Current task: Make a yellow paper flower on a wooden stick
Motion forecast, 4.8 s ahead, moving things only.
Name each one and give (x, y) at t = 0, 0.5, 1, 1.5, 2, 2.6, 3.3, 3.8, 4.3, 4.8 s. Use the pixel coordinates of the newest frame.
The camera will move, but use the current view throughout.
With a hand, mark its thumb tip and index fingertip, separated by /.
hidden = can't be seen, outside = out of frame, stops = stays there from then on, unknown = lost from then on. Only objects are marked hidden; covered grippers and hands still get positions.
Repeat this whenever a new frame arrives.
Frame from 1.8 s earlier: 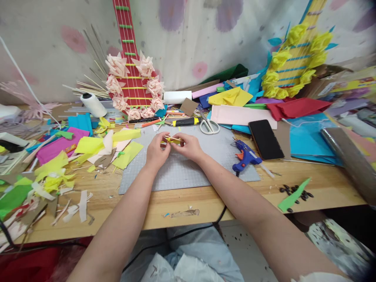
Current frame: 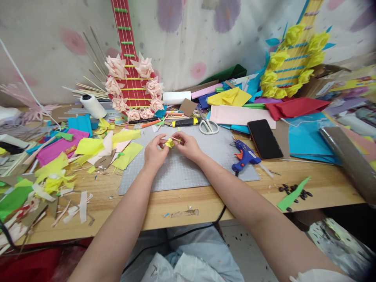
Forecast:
yellow paper flower on a wooden stick: (170, 143) (170, 144) (170, 147) (172, 143) (171, 143) (174, 135) (160, 134) (162, 139) (161, 130) (164, 137)
left hand: (166, 146)/(166, 135) (168, 145)/(166, 135) (168, 145)/(164, 137) (170, 145)/(166, 135) (163, 146)/(161, 134) (164, 137)/(170, 139) (164, 140)/(164, 140) (160, 142)/(159, 142) (161, 138)/(157, 137) (158, 137)/(156, 137)
right hand: (174, 142)/(172, 139) (175, 142)/(171, 137) (175, 142)/(173, 136) (176, 139)/(173, 134) (176, 141)/(174, 133) (176, 137)/(173, 136) (169, 147)/(163, 143) (168, 148)/(165, 144) (166, 146)/(163, 139) (168, 142)/(168, 143)

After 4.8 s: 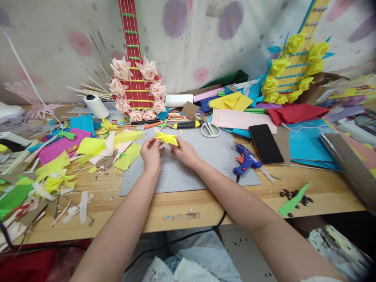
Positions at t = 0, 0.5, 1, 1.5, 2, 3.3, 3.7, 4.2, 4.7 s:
yellow paper flower on a wooden stick: (166, 139) (172, 138) (174, 141) (162, 134) (160, 134) (162, 140) (163, 139) (162, 140) (161, 136)
right hand: (170, 144)/(170, 145) (173, 144)/(177, 142) (173, 145)/(178, 137) (171, 147)/(177, 137) (172, 145)/(180, 141) (176, 139)/(179, 148) (175, 142)/(180, 147) (176, 140)/(179, 150) (174, 145)/(178, 148)

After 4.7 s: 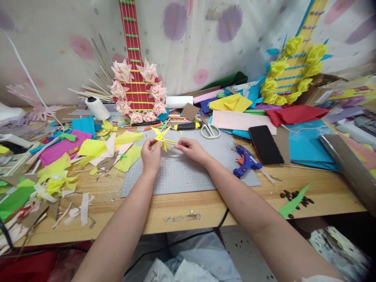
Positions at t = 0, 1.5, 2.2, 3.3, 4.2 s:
right hand: (175, 146)/(178, 150) (166, 137)/(167, 134) (165, 131)/(167, 132) (255, 138)/(249, 132) (165, 149)/(169, 152)

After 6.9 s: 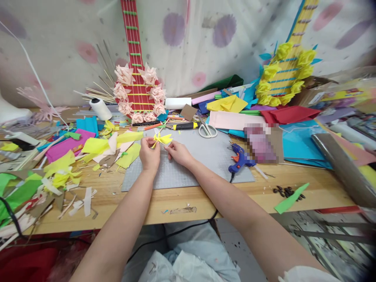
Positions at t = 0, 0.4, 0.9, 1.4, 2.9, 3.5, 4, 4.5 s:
yellow paper flower on a wooden stick: (162, 139) (161, 140) (160, 138) (159, 137) (167, 142) (169, 142) (168, 144) (170, 142)
left hand: (158, 143)/(153, 140) (156, 144)/(151, 142) (155, 145)/(157, 142) (156, 141)/(156, 142) (163, 143)/(161, 141) (164, 148)/(164, 142) (163, 147)/(162, 142) (167, 148)/(167, 140)
right hand: (165, 147)/(168, 151) (164, 149)/(167, 152) (164, 149)/(166, 149) (162, 150)/(166, 152) (172, 145)/(172, 145) (173, 147)/(169, 140) (168, 148)/(169, 148) (169, 147)/(169, 144)

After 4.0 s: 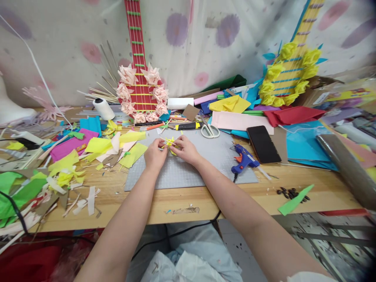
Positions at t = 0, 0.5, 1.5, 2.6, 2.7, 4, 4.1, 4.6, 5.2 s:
yellow paper flower on a wooden stick: (170, 144) (173, 142) (173, 146) (173, 150) (173, 150) (171, 152) (172, 152) (169, 147) (172, 142)
left hand: (166, 147)/(164, 142) (169, 148)/(170, 140) (169, 148)/(173, 143) (167, 151)/(171, 141) (166, 151)/(170, 141) (169, 149)/(169, 141) (170, 149)/(169, 140) (155, 140)/(153, 137) (166, 144)/(165, 143)
right hand: (171, 148)/(171, 148) (171, 147)/(171, 144) (175, 148)/(173, 146) (174, 149)/(173, 150) (173, 149)/(173, 150) (172, 147)/(173, 149) (174, 145)/(175, 147) (177, 150)/(178, 151) (178, 146)/(176, 144)

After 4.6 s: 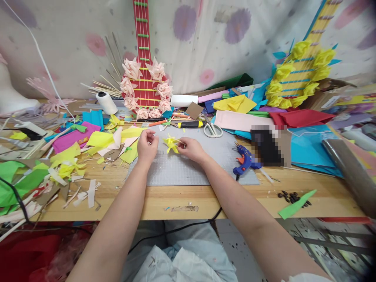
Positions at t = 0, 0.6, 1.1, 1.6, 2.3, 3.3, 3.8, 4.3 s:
yellow paper flower on a wooden stick: (171, 144) (173, 139) (174, 139) (169, 132) (163, 136) (173, 141) (172, 141) (170, 142)
left hand: (157, 137)/(155, 134) (168, 141)/(167, 140) (169, 143)/(167, 139) (168, 138)/(173, 141) (164, 140)/(162, 139) (169, 138)/(170, 134) (169, 136)/(169, 132) (166, 136)/(167, 135)
right hand: (179, 148)/(180, 149) (179, 144)/(178, 142) (183, 139)/(180, 135) (179, 140)/(179, 141) (169, 148)/(172, 142) (175, 140)/(179, 143) (175, 139)/(179, 141) (175, 142)/(178, 132)

